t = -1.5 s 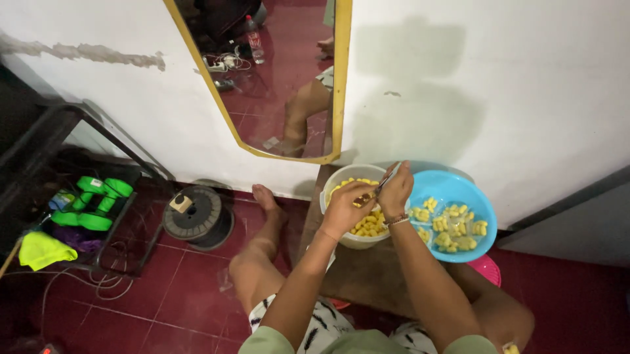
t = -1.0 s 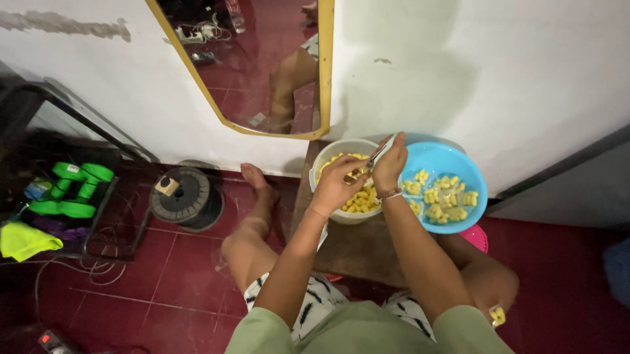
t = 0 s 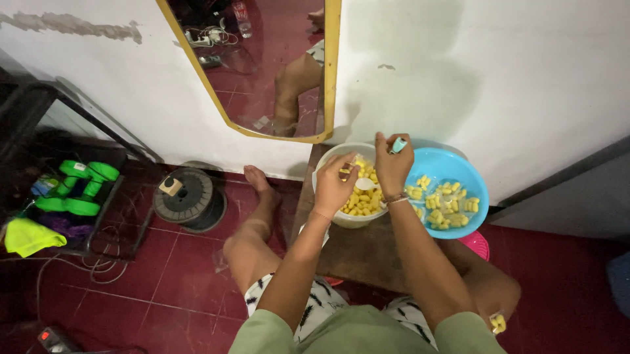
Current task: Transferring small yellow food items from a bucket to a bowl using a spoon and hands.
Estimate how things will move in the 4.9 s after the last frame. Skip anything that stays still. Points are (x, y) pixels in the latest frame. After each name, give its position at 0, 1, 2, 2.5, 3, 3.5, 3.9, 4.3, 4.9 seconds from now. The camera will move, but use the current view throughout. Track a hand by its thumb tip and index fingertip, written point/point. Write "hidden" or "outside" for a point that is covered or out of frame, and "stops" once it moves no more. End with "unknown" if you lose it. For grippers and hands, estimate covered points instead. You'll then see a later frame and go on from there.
light blue metal stapler: (397, 147) (405, 241) (386, 238) (406, 239) (404, 237) (377, 232) (384, 238) stops
small clear packet of yellow snacks: (372, 201) (390, 248) (379, 235) (395, 230) hidden hidden hidden hidden hidden
small clear plastic bag: hidden hidden hidden (314, 234) (297, 224) (336, 191) (351, 170) (355, 159) (362, 160)
left hand: (356, 167)/(355, 153) (305, 226)/(308, 224) (318, 238)/(314, 235) (314, 236)/(315, 232) (296, 222)/(296, 217) (341, 193)/(342, 188) (358, 164)/(358, 160) (357, 159)/(358, 149) (362, 160)/(360, 153)
right hand: (378, 135)/(386, 144) (394, 240)/(398, 243) (377, 247)/(384, 231) (396, 239)/(401, 229) (393, 236)/(403, 220) (377, 236)/(377, 225) (382, 202)/(383, 194) (363, 152)/(363, 150) (375, 152)/(373, 154)

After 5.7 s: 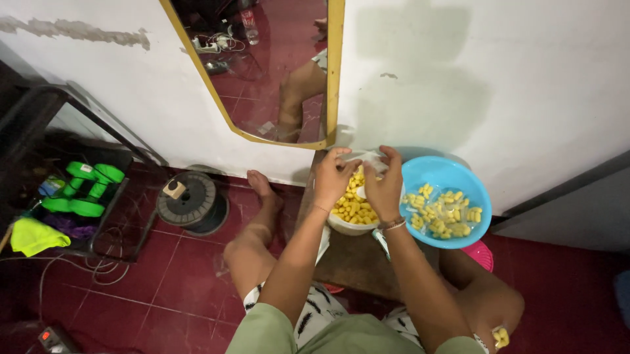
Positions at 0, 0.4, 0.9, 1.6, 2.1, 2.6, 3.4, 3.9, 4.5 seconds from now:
small clear plastic bag: (363, 159) (349, 164) (359, 161) (352, 165) stops
right hand: (366, 165)/(383, 149) (354, 169)/(353, 163) (371, 155)/(362, 158) (361, 162)/(358, 161) (356, 168)/(355, 161) (361, 165)/(359, 158) (360, 165)/(362, 159) (375, 169)/(378, 160) (380, 182)/(381, 184)

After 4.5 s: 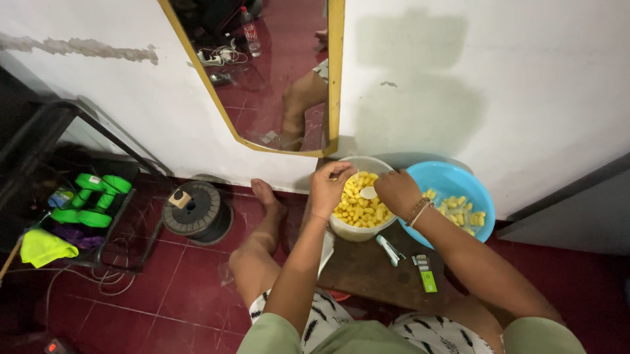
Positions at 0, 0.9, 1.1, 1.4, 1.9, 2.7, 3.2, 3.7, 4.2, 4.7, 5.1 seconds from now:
white plastic spoon: (371, 193) (365, 192) (364, 194) (367, 194) (363, 195) (359, 199) (359, 205) (366, 209) (384, 191) (391, 177) (387, 155)
right hand: (381, 189)/(383, 190) (374, 189)/(368, 190) (372, 193)/(367, 195) (378, 193)/(370, 193) (381, 194)/(370, 190) (382, 197)/(368, 192) (379, 202)/(366, 200) (375, 204)/(368, 205) (400, 182)/(395, 185) (411, 172)/(406, 171) (410, 149)/(407, 148)

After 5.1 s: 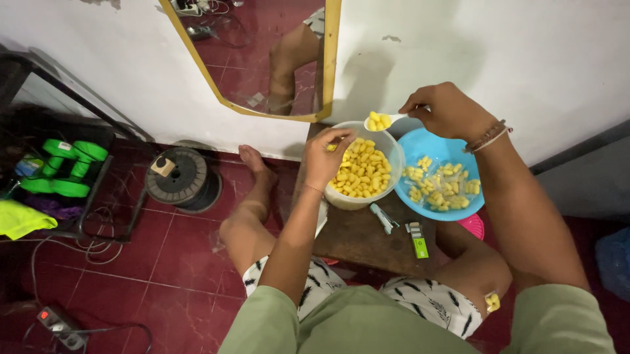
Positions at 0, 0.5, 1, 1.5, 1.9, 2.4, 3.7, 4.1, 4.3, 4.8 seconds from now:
small clear plastic bag: (352, 141) (356, 140) (356, 142) (354, 141) (354, 140) (354, 137) (340, 135) (342, 129) stops
white plastic spoon: (385, 120) (376, 128) (370, 134) (366, 129) (364, 130) (370, 120) (363, 167) stops
left hand: (354, 137)/(352, 131) (357, 140)/(354, 132) (364, 152)/(354, 134) (362, 149)/(353, 131) (361, 148)/(351, 130) (360, 145)/(348, 129) (356, 133)/(341, 118) (347, 132)/(345, 122) stops
right hand: (410, 113)/(406, 112) (400, 121)/(394, 124) (390, 119)/(389, 130) (389, 115)/(391, 126) (385, 117)/(386, 126) (399, 112)/(395, 121) (376, 162)/(371, 164) (371, 162)/(365, 162) (369, 165)/(365, 164) (376, 161)/(372, 158)

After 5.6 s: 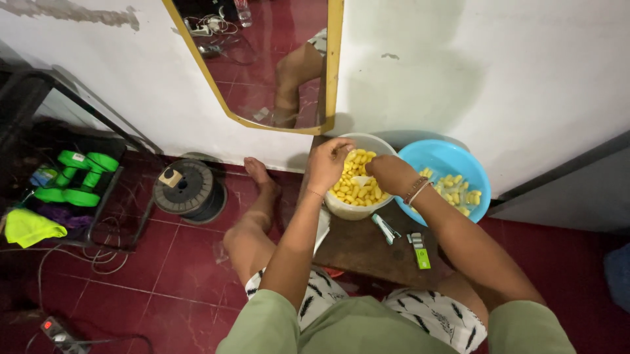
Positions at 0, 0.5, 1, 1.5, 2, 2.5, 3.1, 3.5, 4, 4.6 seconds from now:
white plastic spoon: (362, 180) (362, 178) (361, 179) (360, 176) (360, 177) (395, 133) (370, 133) (364, 137) (394, 135) (364, 173)
left hand: (350, 146)/(355, 142) (345, 142)/(348, 132) (351, 149)/(347, 128) (349, 144)/(340, 128) (350, 144)/(340, 129) (360, 152)/(352, 131) (360, 155)/(360, 137) (359, 154)/(356, 136) (354, 151)/(354, 144) (348, 140)/(356, 131)
right hand: (377, 175)/(369, 175) (377, 173)/(373, 173) (372, 174)/(368, 174) (376, 170)/(372, 170) (377, 170)/(373, 170) (422, 127)/(417, 127) (393, 121)/(394, 129) (392, 127)/(387, 133) (418, 129)/(416, 134) (374, 168)/(379, 161)

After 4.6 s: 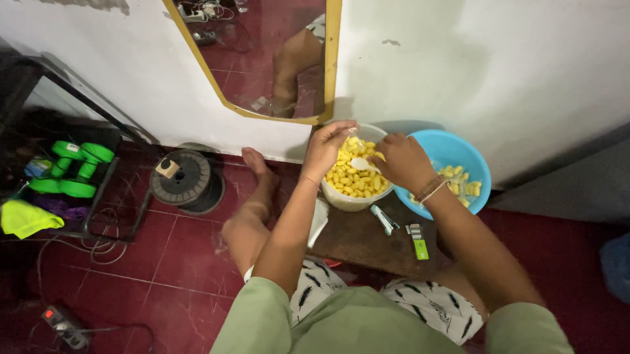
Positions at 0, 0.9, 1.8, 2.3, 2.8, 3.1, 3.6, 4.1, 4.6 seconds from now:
small clear plastic bag: (350, 138) (357, 141) (359, 147) (364, 142) (359, 143) (360, 141) (358, 142) (357, 146) (363, 148)
left hand: (347, 131)/(356, 121) (358, 143)/(357, 136) (358, 141)/(355, 135) (357, 139)/(348, 126) (352, 138)/(350, 131) (352, 138)/(351, 129) (348, 134)/(351, 130) (346, 135)/(343, 132) (357, 142)/(351, 133)
right hand: (374, 159)/(379, 152) (364, 136)/(364, 136) (364, 139)/(366, 137) (372, 133)/(383, 132) (364, 138)/(368, 129) (366, 138)/(371, 128) (365, 138)/(367, 134) (367, 137)/(376, 136) (372, 137)/(375, 135)

